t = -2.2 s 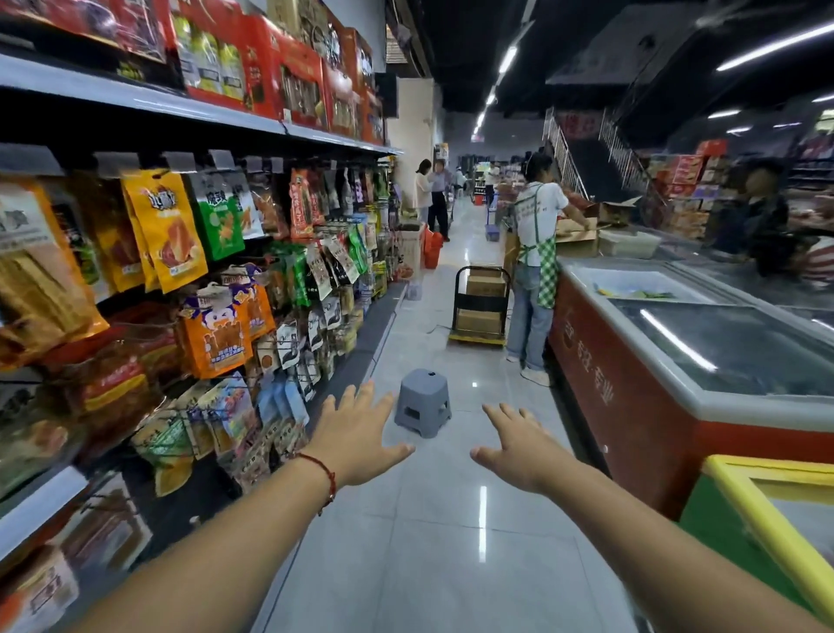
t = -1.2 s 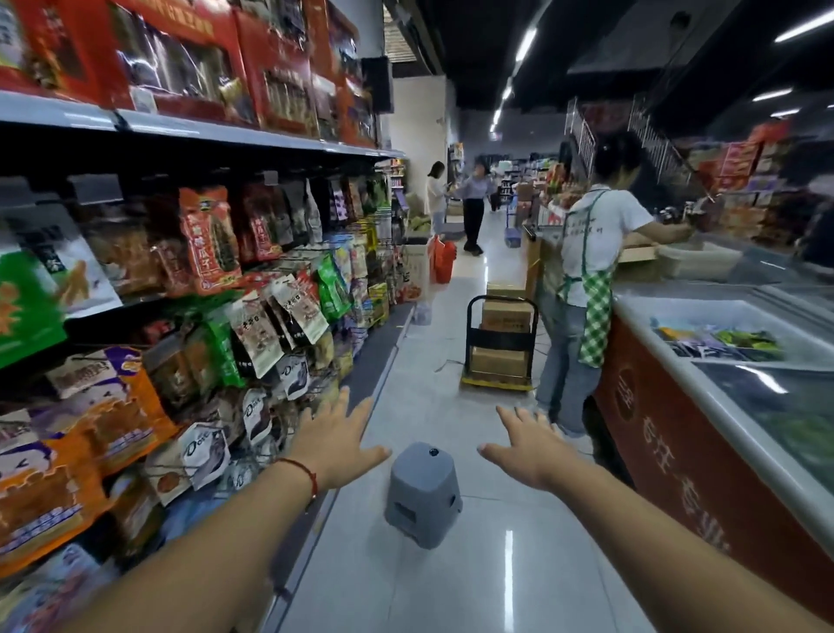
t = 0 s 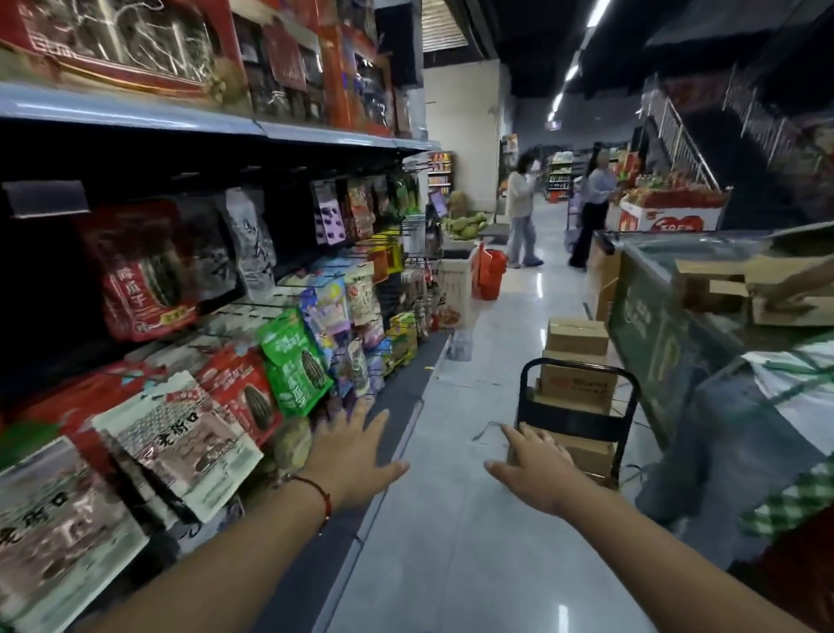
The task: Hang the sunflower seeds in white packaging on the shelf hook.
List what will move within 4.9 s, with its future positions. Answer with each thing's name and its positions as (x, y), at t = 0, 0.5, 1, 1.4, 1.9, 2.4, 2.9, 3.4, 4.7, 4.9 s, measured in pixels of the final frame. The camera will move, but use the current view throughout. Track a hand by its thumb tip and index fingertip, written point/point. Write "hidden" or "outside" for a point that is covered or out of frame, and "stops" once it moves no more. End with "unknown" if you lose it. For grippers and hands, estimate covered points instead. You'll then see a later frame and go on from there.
white sunflower seed packet: (52, 535) (52, 535) (52, 535) (52, 535) (58, 536) (89, 559) (261, 507) (393, 401) (289, 405) (286, 405)
left hand: (410, 460)/(386, 404) (354, 417)/(327, 385) (212, 450)/(174, 422) (37, 525)/outside outside (16, 528)/(10, 541) (231, 457)/(225, 464) (377, 354)/(376, 369) (277, 354)/(274, 373) (269, 362)/(276, 371)
right hand: (485, 455)/(504, 418) (418, 385)/(427, 364) (251, 417)/(244, 389) (132, 467)/(100, 437) (73, 457)/(24, 448) (78, 480)/(83, 474) (254, 432)/(255, 438) (394, 346)/(392, 348) (262, 343)/(239, 322) (252, 347)/(222, 332)

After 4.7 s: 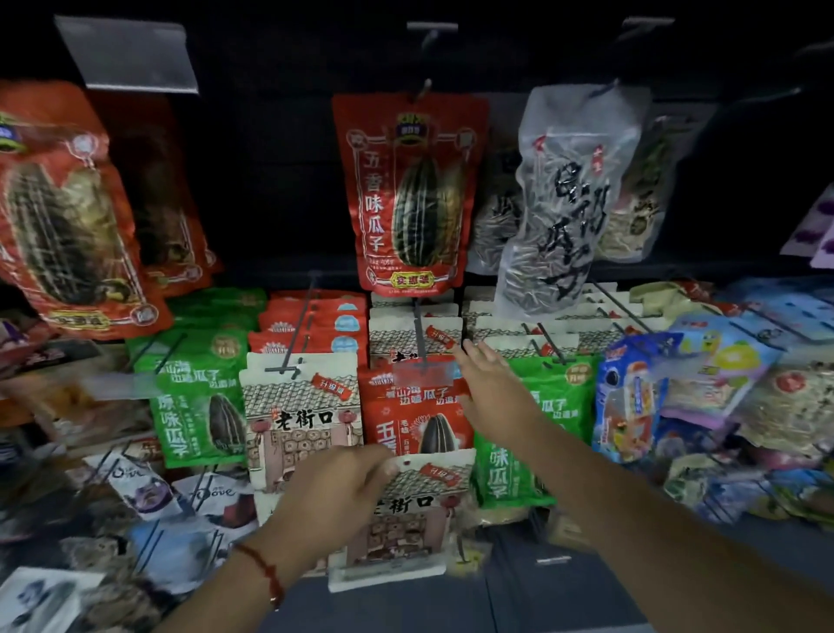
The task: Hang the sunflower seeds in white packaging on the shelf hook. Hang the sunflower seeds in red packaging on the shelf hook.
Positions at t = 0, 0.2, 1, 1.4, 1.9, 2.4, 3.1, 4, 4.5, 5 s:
white sunflower seed packet: (400, 521) (403, 511) (371, 497) (365, 482) (379, 486) hidden hidden hidden (418, 412) (422, 405)
red sunflower seed packet: (417, 418) (414, 412) (438, 439) (450, 467) (504, 500) hidden hidden hidden (495, 515) (491, 509)
left hand: (400, 457)/(383, 476) (391, 453)/(375, 484) (347, 433)/(344, 455) (343, 407)/(339, 427) (382, 394)/(377, 414) unknown
right hand: (464, 390)/(458, 338) (459, 381)/(440, 333) (438, 385)/(413, 370) (431, 407)/(438, 409) (517, 443)/(517, 445) unknown

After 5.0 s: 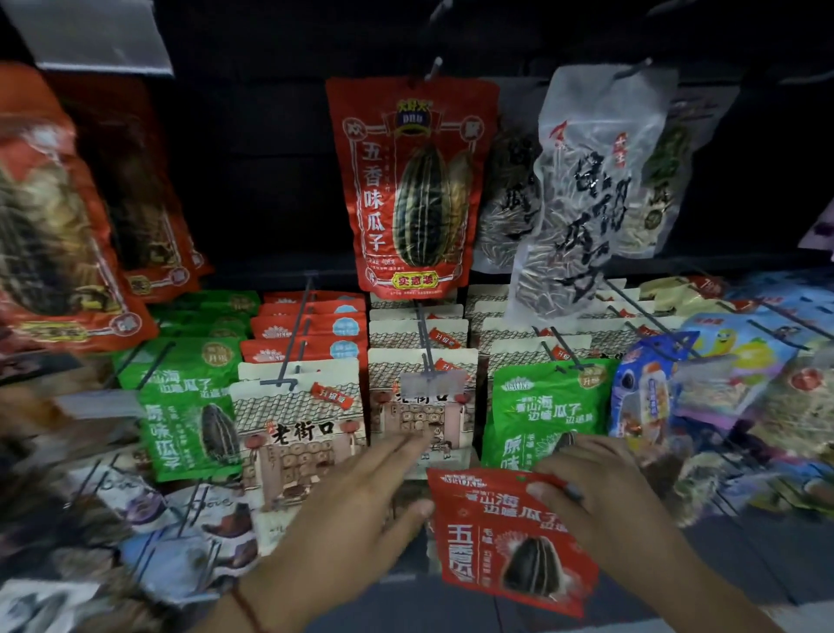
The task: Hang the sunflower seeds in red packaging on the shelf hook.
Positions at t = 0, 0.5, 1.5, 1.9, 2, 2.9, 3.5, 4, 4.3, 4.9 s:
red sunflower seed packet: (512, 540) (403, 583) (124, 523) (170, 469) (177, 462) (174, 439) stops
white sunflower seed packet: (300, 444) (300, 444) (300, 444) (300, 444) (300, 444) (300, 444) (300, 444) (308, 456) (309, 463) (302, 490)
left hand: (436, 492)/(442, 425) (369, 517)/(351, 519) (52, 455)/(54, 472) (92, 405)/(75, 430) (94, 397)/(91, 418) (92, 468)/(89, 392) (134, 557)/(163, 460) (276, 428)/(273, 373) (261, 394)/(260, 379) (249, 435)/(253, 422)
right hand: (519, 479)/(525, 488) (402, 513)/(390, 495) (110, 462)/(112, 467) (155, 408)/(174, 400) (160, 399)/(179, 390) (174, 412)/(171, 352) (214, 522)/(265, 441) (324, 423)/(347, 355) (322, 388)/(334, 376) (331, 428)/(331, 433)

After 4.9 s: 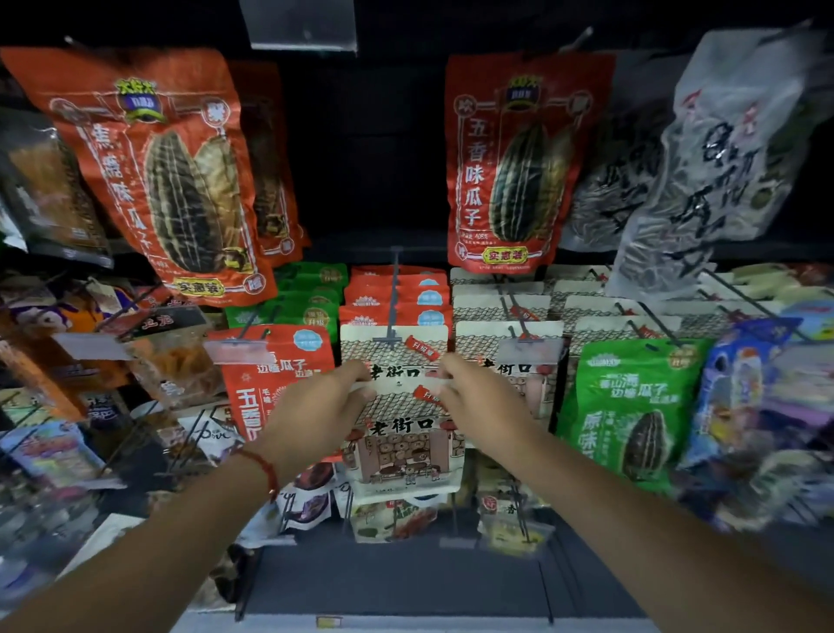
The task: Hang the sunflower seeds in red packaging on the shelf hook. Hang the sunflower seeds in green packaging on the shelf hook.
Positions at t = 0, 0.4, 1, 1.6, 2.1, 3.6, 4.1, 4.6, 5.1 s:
white sunflower seed packet: (404, 440) (447, 550) outside (644, 543) (652, 520) hidden hidden (637, 418) (640, 405)
green sunflower seed packet: (631, 415) (631, 415) (631, 415) (631, 415) (613, 412) hidden hidden (797, 570) (715, 525)
left hand: (370, 382)/(369, 373) (430, 486)/(417, 478) (542, 553)/(536, 556) (648, 474)/(611, 492) (644, 455)/(624, 479) unknown
right hand: (440, 383)/(441, 387) (481, 464)/(489, 473) (623, 584)/(612, 555) (723, 448)/(693, 431) (662, 346)/(655, 336) unknown

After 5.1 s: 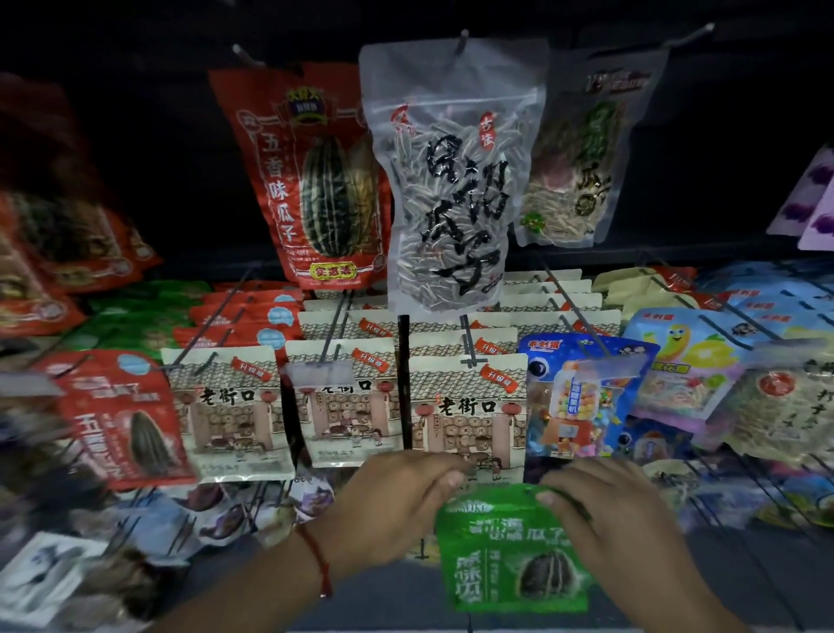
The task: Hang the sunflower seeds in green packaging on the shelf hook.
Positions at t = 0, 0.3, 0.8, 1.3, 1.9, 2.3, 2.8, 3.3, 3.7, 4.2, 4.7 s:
green sunflower seed packet: (512, 548) (450, 559) (283, 585) (159, 527) (152, 508) (141, 506) (136, 522) (145, 519) (212, 454) (226, 433) (240, 417)
white sunflower seed packet: (228, 415) (228, 415) (228, 415) (228, 415) (218, 396) (213, 405) (215, 471) (230, 527) (208, 565) (207, 563) (260, 519)
left hand: (463, 475)/(470, 466) (435, 511)/(414, 503) (258, 508)/(238, 523) (136, 463)/(144, 467) (119, 443)/(117, 452) (103, 452)/(87, 465) (92, 455)/(97, 464) (114, 457)/(94, 477) (173, 396)/(163, 415) (187, 368)/(184, 382) (196, 356)/(190, 368)
right hand: (544, 490)/(539, 492) (446, 494)/(446, 495) (269, 498)/(271, 498) (158, 418)/(172, 417) (229, 362)/(226, 361) (205, 371)/(219, 376) (181, 413)/(192, 421) (203, 463)/(221, 479) (186, 500)/(189, 506) (184, 495)/(192, 507) (252, 477)/(241, 482)

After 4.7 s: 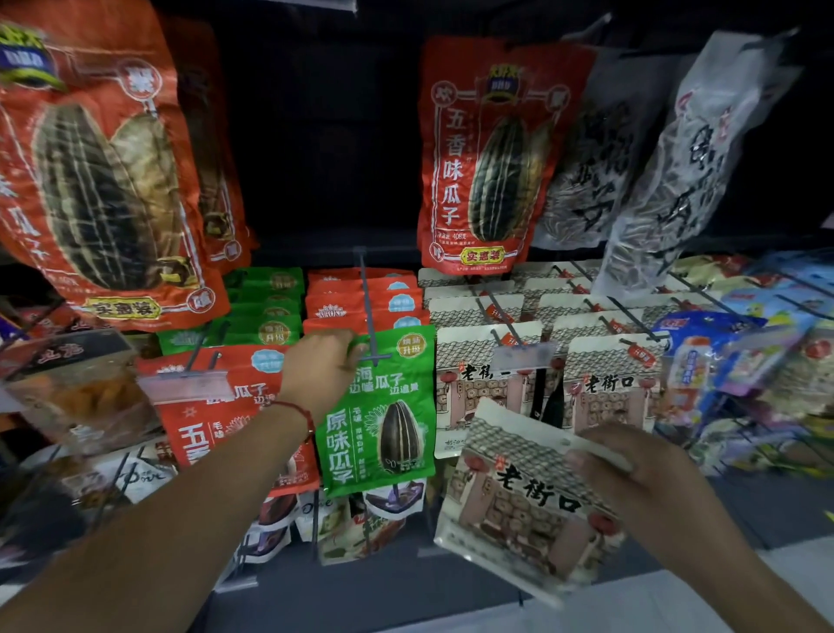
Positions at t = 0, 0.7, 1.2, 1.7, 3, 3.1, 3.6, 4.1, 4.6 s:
white sunflower seed packet: (532, 502) (524, 471) (519, 480) (559, 517) (657, 417) (656, 414) (637, 417) (638, 418) (650, 416)
left hand: (354, 346)/(348, 360) (398, 432)/(405, 395) (516, 420)/(495, 418) (553, 450)/(545, 469) (624, 345)/(623, 351) (622, 342)/(625, 349) (604, 343)/(587, 338) (615, 383)/(603, 340) (674, 434)/(669, 373)
right hand: (569, 457)/(564, 462) (548, 410)/(551, 422) (559, 411)/(567, 435) (590, 447)/(604, 464) (646, 346)/(642, 344) (644, 345)/(639, 340) (622, 349)/(624, 337) (629, 361)/(659, 321) (691, 406)/(713, 361)

